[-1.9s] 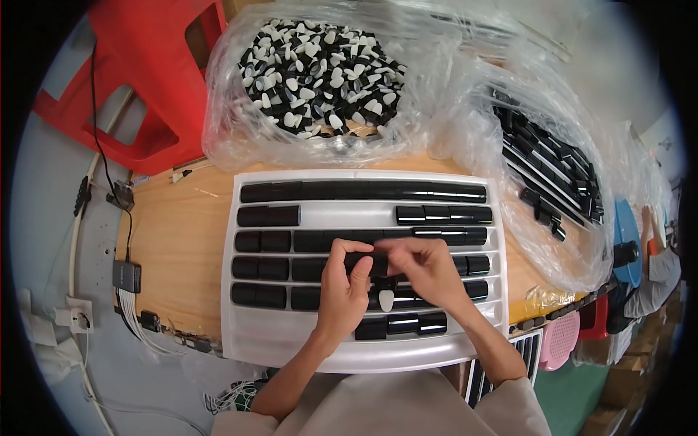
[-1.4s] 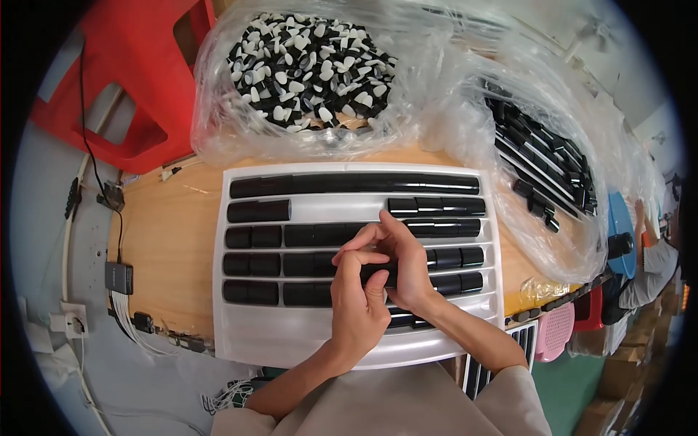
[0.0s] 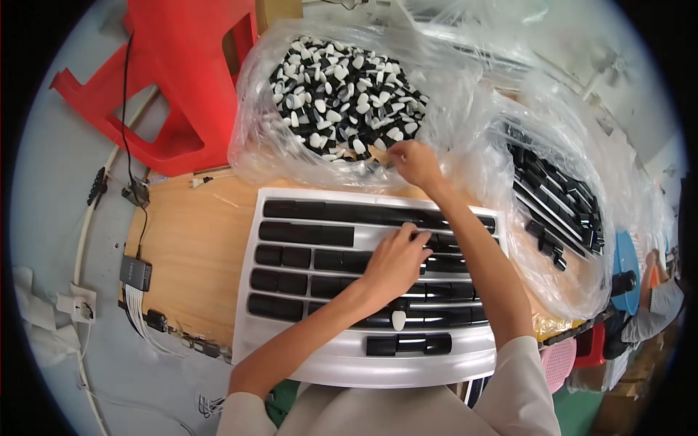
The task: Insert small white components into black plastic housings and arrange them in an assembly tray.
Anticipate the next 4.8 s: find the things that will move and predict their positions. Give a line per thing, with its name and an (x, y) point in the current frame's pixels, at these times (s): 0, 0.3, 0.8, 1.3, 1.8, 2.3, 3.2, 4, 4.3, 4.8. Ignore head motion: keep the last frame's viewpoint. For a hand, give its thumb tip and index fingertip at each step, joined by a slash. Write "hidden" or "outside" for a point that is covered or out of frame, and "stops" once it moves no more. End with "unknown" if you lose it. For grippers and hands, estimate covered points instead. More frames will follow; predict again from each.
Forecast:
black plastic housing: (422, 239) (415, 236) (362, 234) (304, 242) (362, 275) (369, 278) (399, 297) (373, 236) stops
white-tipped black insert: hidden hidden (359, 157) (379, 155) (386, 275) (391, 277) hidden hidden hidden hidden
left hand: (424, 255)/(426, 237) (427, 253)/(429, 237) (360, 247)/(366, 221) (308, 241)/(295, 221) (362, 275)/(356, 256) (374, 281)/(364, 263) (399, 296)/(395, 281) (352, 299)/(353, 274) (395, 319)/(396, 286) (387, 321)/(387, 293)
right hand: (392, 155)/(391, 152) (358, 160)/(369, 158) (356, 160)/(364, 155) (383, 164)/(380, 161) (384, 279)/(386, 266) (386, 286)/(386, 266) (417, 243)/(369, 271) (383, 241)/(385, 227) (440, 196)/(437, 192) (417, 171)/(419, 168)

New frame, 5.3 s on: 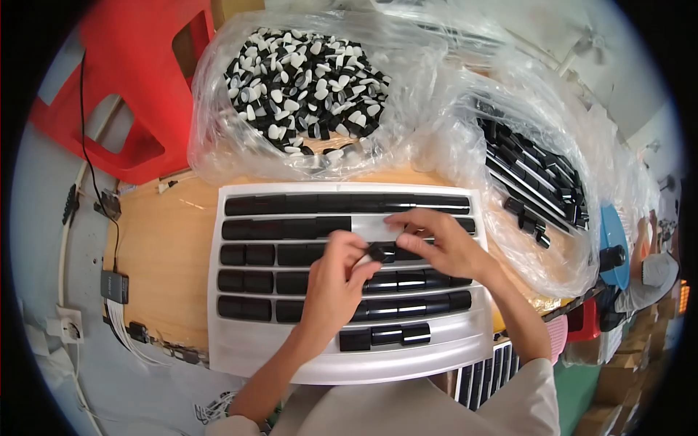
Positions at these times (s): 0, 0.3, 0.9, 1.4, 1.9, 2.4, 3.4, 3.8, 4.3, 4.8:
black plastic housing: (417, 227) (421, 224) (392, 225) (371, 282) (381, 296) (403, 305) (379, 230) (372, 227) stops
black plastic housing: (446, 227) (446, 227) (446, 227) (446, 227) (446, 227) (446, 227) (446, 226) (445, 226) (443, 212) (304, 238)
white-tipped black insert: (373, 254) (447, 215) (445, 243) (394, 283) (407, 299) hidden hidden hidden hidden hidden
left hand: (374, 264)/(365, 249) (419, 232)/(414, 218) (399, 232)/(400, 205) (380, 285)/(367, 265) (393, 296)/(380, 278) (407, 304)/(400, 285) (347, 313)/(355, 303) (388, 394)/(412, 399) (493, 366)/(538, 333) (330, 239)/(322, 217)
right hand: (401, 239)/(393, 221) (462, 208)/(448, 207) (446, 255)/(450, 235) (389, 297)/(389, 269) (440, 246)/(383, 263) (423, 241)/(407, 291) (398, 232)/(398, 215) (448, 226)/(446, 213) (438, 222)/(445, 193) (372, 130)/(376, 121)

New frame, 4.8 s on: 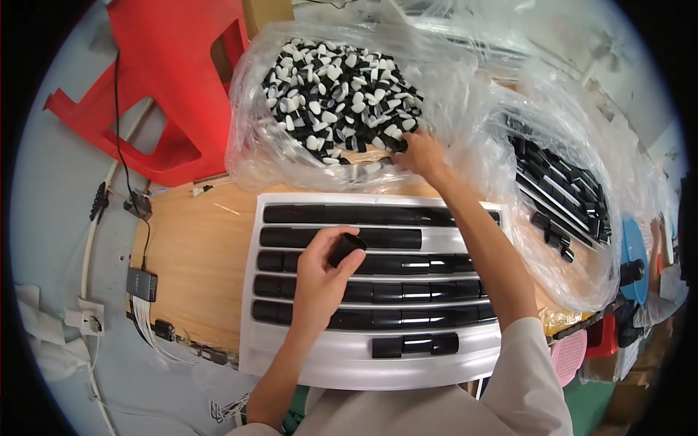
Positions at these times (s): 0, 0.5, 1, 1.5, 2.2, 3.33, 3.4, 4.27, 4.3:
black plastic housing: (346, 250) (348, 265) (377, 285) (383, 282) (395, 295) (437, 241) stops
black plastic housing: (495, 243) (495, 243) (495, 243) (495, 243) (495, 243) (491, 241) (492, 238) (328, 284) (330, 282)
white-tipped black insert: hidden (391, 237) (398, 278) (405, 279) hidden hidden hidden hidden hidden
white-tipped black insert: hidden hidden hidden hidden hidden hidden hidden (394, 160) (399, 176)
left hand: (370, 251)/(362, 231) (371, 270)/(351, 248) (390, 291)/(379, 271) (392, 292)/(384, 275) (399, 300)/(401, 290) (400, 322)/(415, 302) (404, 319)/(410, 292) (340, 295)/(330, 271) (337, 290)/(326, 267)
right hand: (406, 146)/(410, 137) (400, 237)/(399, 214) (395, 290)/(396, 267) (423, 262)/(400, 264) (413, 278)/(397, 267) (494, 246)/(500, 228) (488, 247)/(495, 230) (399, 155)/(398, 155) (404, 174)/(398, 178)

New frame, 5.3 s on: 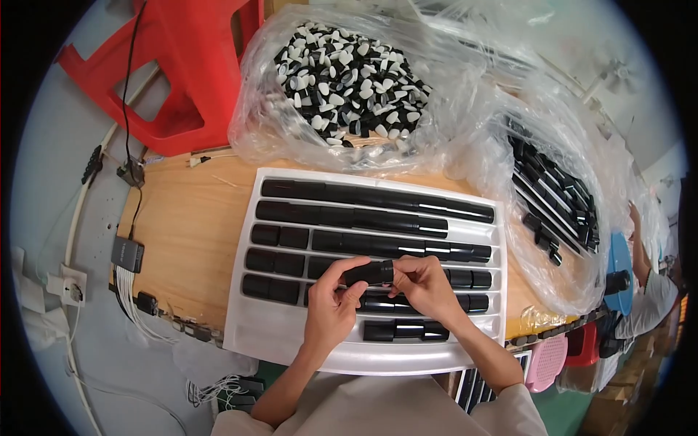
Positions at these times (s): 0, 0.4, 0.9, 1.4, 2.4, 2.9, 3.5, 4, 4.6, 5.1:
black plastic housing: (364, 275) (372, 276) (410, 289) (420, 263) (458, 230) stops
black plastic housing: (378, 330) (378, 330) hidden hidden (381, 331) (377, 320) (369, 268) (379, 278) (379, 280) (407, 299)
white-tipped black insert: hidden hidden hidden hidden hidden (376, 109) (398, 245) (399, 264) (399, 271) hidden
left hand: (366, 282)/(366, 261) (370, 285)/(373, 263) (396, 295)/(410, 271) (390, 293)/(396, 270) (374, 347)/(380, 325) (359, 326)/(370, 313) (369, 276)/(373, 256) (379, 289)/(383, 264) (380, 288)/(384, 270) (396, 309)/(406, 289)
right hand: (388, 272)/(378, 275) (396, 272)/(389, 279) (425, 228)/(390, 275) (440, 264)/(439, 244) (409, 147)/(407, 140) (376, 131)/(378, 119) (408, 250)/(409, 237) (405, 273)/(407, 260) (399, 280)/(398, 272) (418, 235)/(382, 281)

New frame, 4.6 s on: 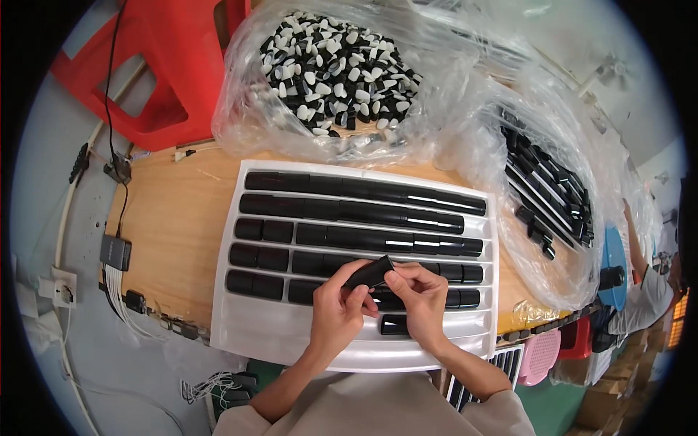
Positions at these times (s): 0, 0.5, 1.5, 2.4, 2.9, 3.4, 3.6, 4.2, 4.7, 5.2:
black plastic housing: (366, 275) (395, 294) (421, 259) (476, 227) stops
black plastic housing: (249, 229) (249, 229) (249, 229) (258, 230) (278, 235) (301, 318) (316, 328) (315, 327) (307, 321) (309, 321)
black plastic housing: (278, 231) (278, 231) (278, 231) (287, 232) (311, 238) (298, 235) (295, 237) (296, 237) (349, 324) (350, 324)
black plastic housing: (312, 234) (312, 234) (312, 234) (312, 234) (312, 234) (312, 234) (312, 234) (312, 234) (312, 234) (332, 237)
left hand: (368, 283)/(371, 264) (384, 305)/(394, 283) (356, 292)/(355, 257) (276, 246)/(265, 220) (292, 245)/(291, 226) (314, 328)/(305, 304) (333, 343)/(324, 319) (327, 339)/(320, 316) (318, 340)/(311, 314) (335, 247)/(333, 224)
right hand: (387, 275)/(386, 266) (407, 228)/(369, 276) (441, 267)/(443, 241) (488, 218)/(483, 205) (341, 249)/(331, 236) (305, 250)/(299, 229) (305, 250)/(299, 227) (306, 250)/(293, 226) (357, 342)/(352, 324) (325, 133)/(323, 125)

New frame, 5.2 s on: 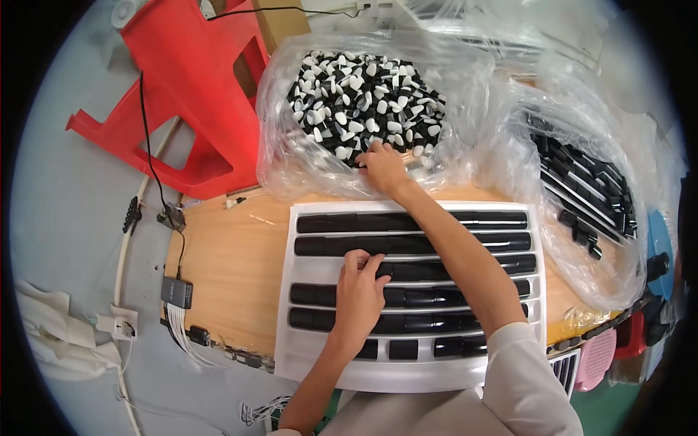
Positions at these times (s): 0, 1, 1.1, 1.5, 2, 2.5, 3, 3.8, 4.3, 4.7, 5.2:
black plastic housing: (381, 271) (353, 283) (365, 289) (401, 304) (416, 308) (422, 306) (454, 318) (428, 307) (425, 309) (424, 304) (401, 302)
white-tipped black insert: hidden (428, 272) (436, 294) (434, 304) (439, 303) (441, 303) hidden hidden hidden hidden hidden
left hand: (386, 277)/(382, 257) (360, 278)/(351, 266) (372, 285)/(361, 271) (415, 305)/(415, 293) (425, 304)/(423, 295) (427, 303)/(428, 296) (454, 317)/(454, 308) (427, 302)/(430, 289) (420, 307)/(425, 296) (412, 320)/(424, 309) (408, 321)/(401, 292)
right hand: (364, 168)/(362, 160) (421, 260)/(413, 274) (435, 286)/(420, 288) (432, 316)/(432, 291) (432, 316)/(435, 294) (455, 291)/(438, 288) (467, 267)/(427, 301) (441, 307)/(439, 298) (441, 297)/(436, 297) (447, 291)/(435, 286) (419, 309)/(418, 284)

